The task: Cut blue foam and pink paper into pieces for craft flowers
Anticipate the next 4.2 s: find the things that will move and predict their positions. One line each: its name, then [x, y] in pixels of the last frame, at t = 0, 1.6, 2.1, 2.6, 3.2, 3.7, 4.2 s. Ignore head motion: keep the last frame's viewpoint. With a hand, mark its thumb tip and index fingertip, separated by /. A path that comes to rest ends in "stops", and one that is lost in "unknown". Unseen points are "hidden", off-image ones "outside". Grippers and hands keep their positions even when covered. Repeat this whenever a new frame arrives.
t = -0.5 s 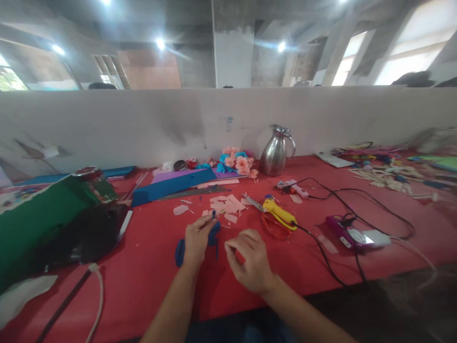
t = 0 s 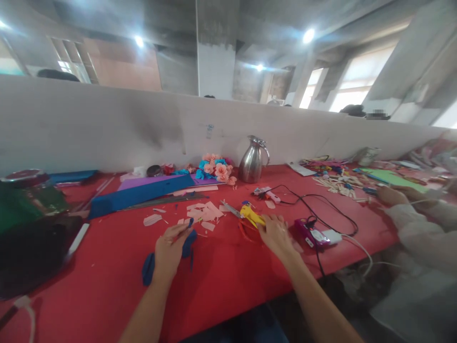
scissors with red and yellow handles: [244, 218] [236, 226] [222, 255] [220, 255] [220, 255] [220, 255] [224, 257]
right hand: [262, 225]/[261, 219] [245, 240]/[245, 221] [223, 275]/[227, 246] [222, 270]/[223, 244] [225, 269]/[220, 247] [228, 271]/[221, 249] [232, 271]/[223, 250]

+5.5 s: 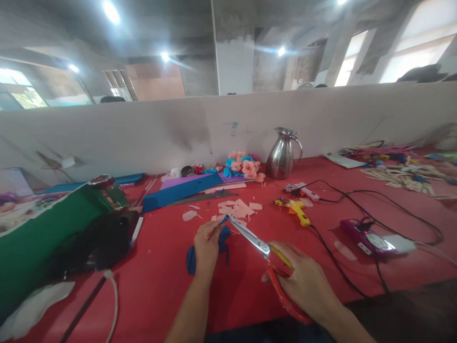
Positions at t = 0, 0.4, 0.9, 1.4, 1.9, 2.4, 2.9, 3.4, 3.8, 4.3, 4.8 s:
scissors with red and yellow handles: [270, 256] [271, 257] [274, 257] [276, 256] [278, 257] [279, 258] [279, 261] [274, 263] [274, 261] [276, 260] [276, 258]
right hand: [269, 269]/[268, 246] [275, 269]/[269, 247] [278, 268]/[269, 245] [286, 270]/[271, 248] [287, 268]/[273, 251] [284, 270]/[275, 249] [278, 278]/[277, 251] [272, 277]/[268, 253] [279, 274]/[267, 251] [282, 274]/[269, 250] [277, 275]/[273, 248]

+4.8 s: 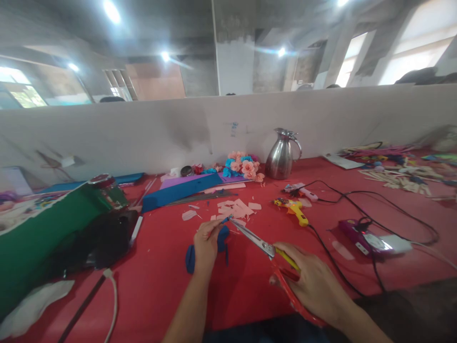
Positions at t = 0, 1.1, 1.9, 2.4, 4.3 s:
left hand: [221, 225]/[222, 221] [223, 226]/[226, 223] [223, 225]/[227, 224] [225, 224]/[229, 225] [225, 224]/[228, 229]
right hand: [275, 275]/[271, 248] [283, 271]/[271, 249] [279, 269]/[271, 250] [271, 275]/[268, 254] [280, 265]/[271, 248]

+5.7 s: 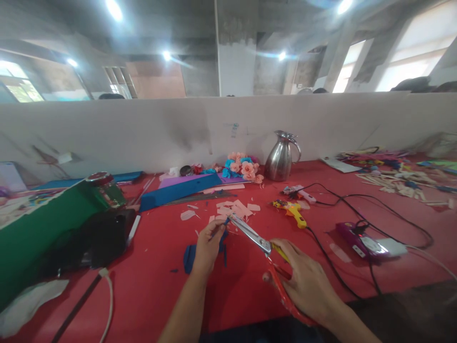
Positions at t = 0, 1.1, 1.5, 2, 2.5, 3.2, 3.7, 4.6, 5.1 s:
scissors with red and yellow handles: [271, 254] [271, 255] [271, 257] [271, 256] [273, 254] [265, 221] [275, 228] stops
small rolled blue flower stem: [226, 222] [227, 222] [228, 223] [227, 223] [227, 224] [223, 223] [224, 223] [220, 216] [199, 212]
left hand: [226, 225]/[228, 224] [226, 225]/[229, 226] [227, 225]/[229, 227] [226, 225]/[229, 228] [226, 224]/[229, 226] [224, 225]/[225, 224] [224, 228]/[224, 224] [222, 224]/[223, 228] [200, 220]/[202, 220]
right hand: [273, 270]/[270, 245] [274, 270]/[270, 246] [276, 269]/[267, 250] [272, 270]/[269, 247] [277, 266]/[269, 248] [265, 225]/[262, 220] [225, 225]/[224, 226] [225, 224]/[221, 223] [228, 231]/[221, 227]

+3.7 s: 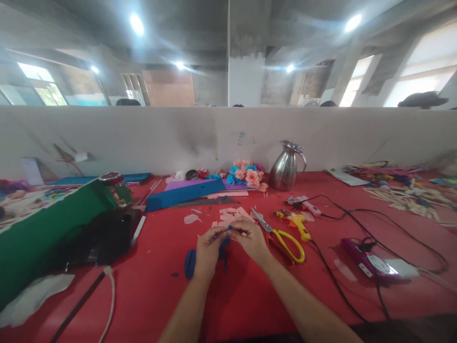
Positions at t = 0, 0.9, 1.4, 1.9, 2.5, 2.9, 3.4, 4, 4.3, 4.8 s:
small rolled blue flower stem: [228, 230] [224, 222] [203, 217] [195, 217] [208, 215] [205, 217] [207, 216] [214, 229] [213, 229] [208, 229]
blue strip of cut petals: [216, 252] [216, 252] [216, 248] [215, 251] [214, 252] [216, 251] [218, 242] [220, 238] [220, 240] [218, 243]
left hand: [227, 234]/[227, 230] [225, 230]/[226, 234] [204, 225]/[205, 224] [194, 221]/[195, 223] [210, 222]/[210, 224] [208, 226]/[209, 225] [212, 225]/[214, 227] [225, 230]/[223, 224] [226, 231]/[225, 227] [219, 228]/[218, 227]
right hand: [228, 231]/[227, 232] [229, 230]/[225, 229] [231, 238]/[224, 233] [231, 235]/[226, 234] [233, 242]/[227, 238] [235, 243]/[227, 239] [235, 233]/[231, 231] [232, 235]/[231, 225] [230, 235]/[228, 226] [237, 238]/[237, 238]

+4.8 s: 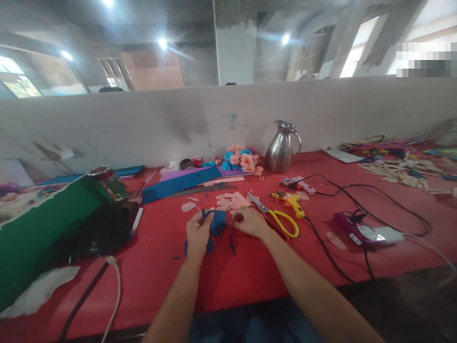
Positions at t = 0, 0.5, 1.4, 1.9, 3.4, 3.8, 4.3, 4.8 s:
scissors with red and yellow handles: [272, 216] [272, 216] [270, 214] [256, 201] stops
small rolled blue flower stem: [204, 215] [204, 216] [205, 214] [208, 214] [240, 233] [241, 233] stops
blue strip of cut petals: [214, 227] [214, 226] [213, 226] [214, 225] [211, 237] stops
yellow hot glue gun: [293, 201] [293, 201] [293, 201] [293, 201] [281, 243] [278, 242] stops
left hand: [214, 213]/[213, 212] [215, 214]/[213, 213] [213, 213]/[213, 212] [214, 213]/[214, 212] [245, 236]/[246, 234] stops
right hand: [234, 221]/[233, 221] [242, 211]/[234, 208] [273, 224]/[271, 213] [260, 211]/[258, 207] [283, 251]/[285, 253] [277, 251]/[280, 250] [277, 250]/[281, 249] [278, 248]/[283, 247]

